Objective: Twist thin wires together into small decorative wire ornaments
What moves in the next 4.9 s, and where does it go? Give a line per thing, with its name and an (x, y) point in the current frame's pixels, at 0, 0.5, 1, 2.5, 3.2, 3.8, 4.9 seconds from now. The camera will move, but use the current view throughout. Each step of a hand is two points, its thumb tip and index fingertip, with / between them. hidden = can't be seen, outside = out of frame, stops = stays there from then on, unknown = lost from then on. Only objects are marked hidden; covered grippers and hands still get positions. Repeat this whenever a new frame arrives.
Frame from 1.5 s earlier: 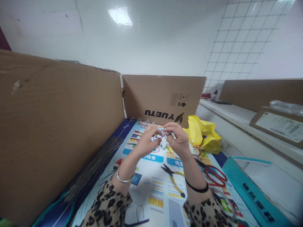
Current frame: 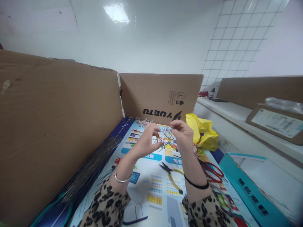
multicolored wire ornament: (166, 135) (159, 135) (158, 136) (156, 132) (158, 131) stops
left hand: (161, 143)/(161, 133) (155, 136)/(154, 131) (152, 136)/(154, 135) (149, 131)/(151, 127) (157, 138)/(154, 130) (156, 140)/(153, 132) (159, 141)/(153, 139)
right hand: (172, 129)/(171, 125) (166, 130)/(164, 124) (165, 129)/(162, 126) (164, 133)/(162, 126) (167, 130)/(167, 125) stops

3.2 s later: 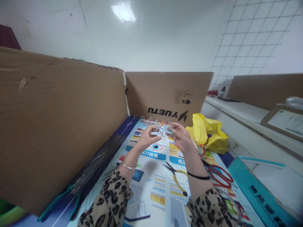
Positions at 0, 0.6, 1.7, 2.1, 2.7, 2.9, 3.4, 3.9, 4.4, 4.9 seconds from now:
multicolored wire ornament: (163, 131) (163, 132) (164, 132) (156, 133) (150, 132) (151, 131) (149, 131) (148, 132) (147, 133) (142, 131)
left hand: (161, 138)/(159, 129) (161, 139)/(158, 131) (163, 141)/(157, 139) (149, 136)/(147, 134) (142, 131)/(141, 130) (139, 130)/(140, 130) (140, 128)/(137, 127) (140, 127)/(137, 127) (139, 129)/(137, 127) (135, 126)/(134, 126)
right hand: (172, 130)/(172, 125) (171, 131)/(170, 125) (171, 131)/(171, 124) (167, 137)/(166, 129) (165, 140)/(160, 138) (163, 133)/(161, 133) (158, 136)/(157, 136) (160, 138)/(157, 131) (161, 132)/(159, 132) (154, 140)/(150, 140)

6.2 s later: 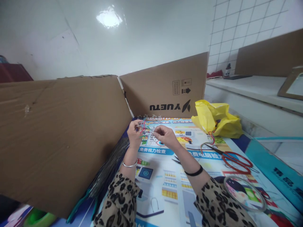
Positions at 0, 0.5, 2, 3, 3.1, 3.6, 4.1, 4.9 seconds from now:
multicolored wire ornament: (147, 131) (147, 131) (154, 137) stops
left hand: (141, 127)/(139, 128) (141, 129)/(139, 128) (147, 135)/(146, 135) (148, 134)/(148, 135) (148, 134)/(149, 134) (149, 136)/(150, 136) (145, 134)/(147, 133) (146, 134)/(148, 133)
right hand: (153, 134)/(155, 134) (153, 135)/(153, 130) (158, 136)/(158, 136) (162, 138)/(164, 138) (162, 136)/(164, 137) (162, 139)/(164, 138) (167, 136)/(169, 134) (164, 140)/(161, 132)

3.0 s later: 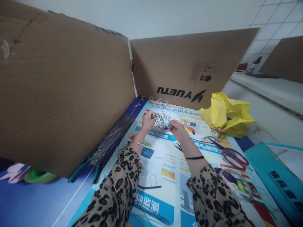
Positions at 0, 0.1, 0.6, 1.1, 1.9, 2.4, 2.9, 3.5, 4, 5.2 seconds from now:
multicolored wire ornament: (162, 120) (162, 120) (163, 121) (163, 121) (162, 120) (161, 121) (161, 121) (161, 121) (161, 120) (170, 121)
left hand: (154, 117)/(154, 118) (155, 117)/(155, 117) (154, 119)/(156, 119) (151, 116)/(154, 115) (153, 117)/(155, 116) (153, 117)/(155, 116) (153, 117)/(155, 117) (152, 118)/(153, 118) (153, 118)/(155, 118) (164, 121)/(159, 118)
right hand: (170, 123)/(171, 124) (170, 122)/(172, 123) (169, 124)/(171, 124) (174, 123)/(176, 121) (172, 126)/(169, 118) (169, 125)/(170, 121) (168, 131)/(170, 112) (166, 129)/(166, 119) (166, 125)/(173, 111) (183, 116)/(179, 119)

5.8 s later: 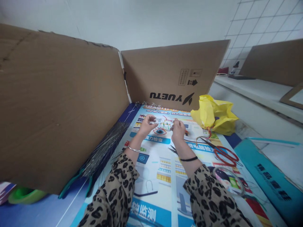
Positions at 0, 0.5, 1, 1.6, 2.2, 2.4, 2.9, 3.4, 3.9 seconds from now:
left hand: (157, 125)/(155, 119) (157, 126)/(157, 124) (155, 126)/(155, 126) (165, 139)/(165, 118) (162, 136)/(164, 125) (161, 137)/(160, 121) (159, 129)/(158, 124) (160, 125)/(160, 122) (164, 126)/(163, 124)
right hand: (176, 119)/(174, 123) (176, 119)/(175, 123) (175, 119)/(174, 125) (168, 119)/(170, 125) (166, 121)/(167, 127) (170, 120)/(171, 125) (175, 120)/(176, 124) (175, 120)/(174, 125) unknown

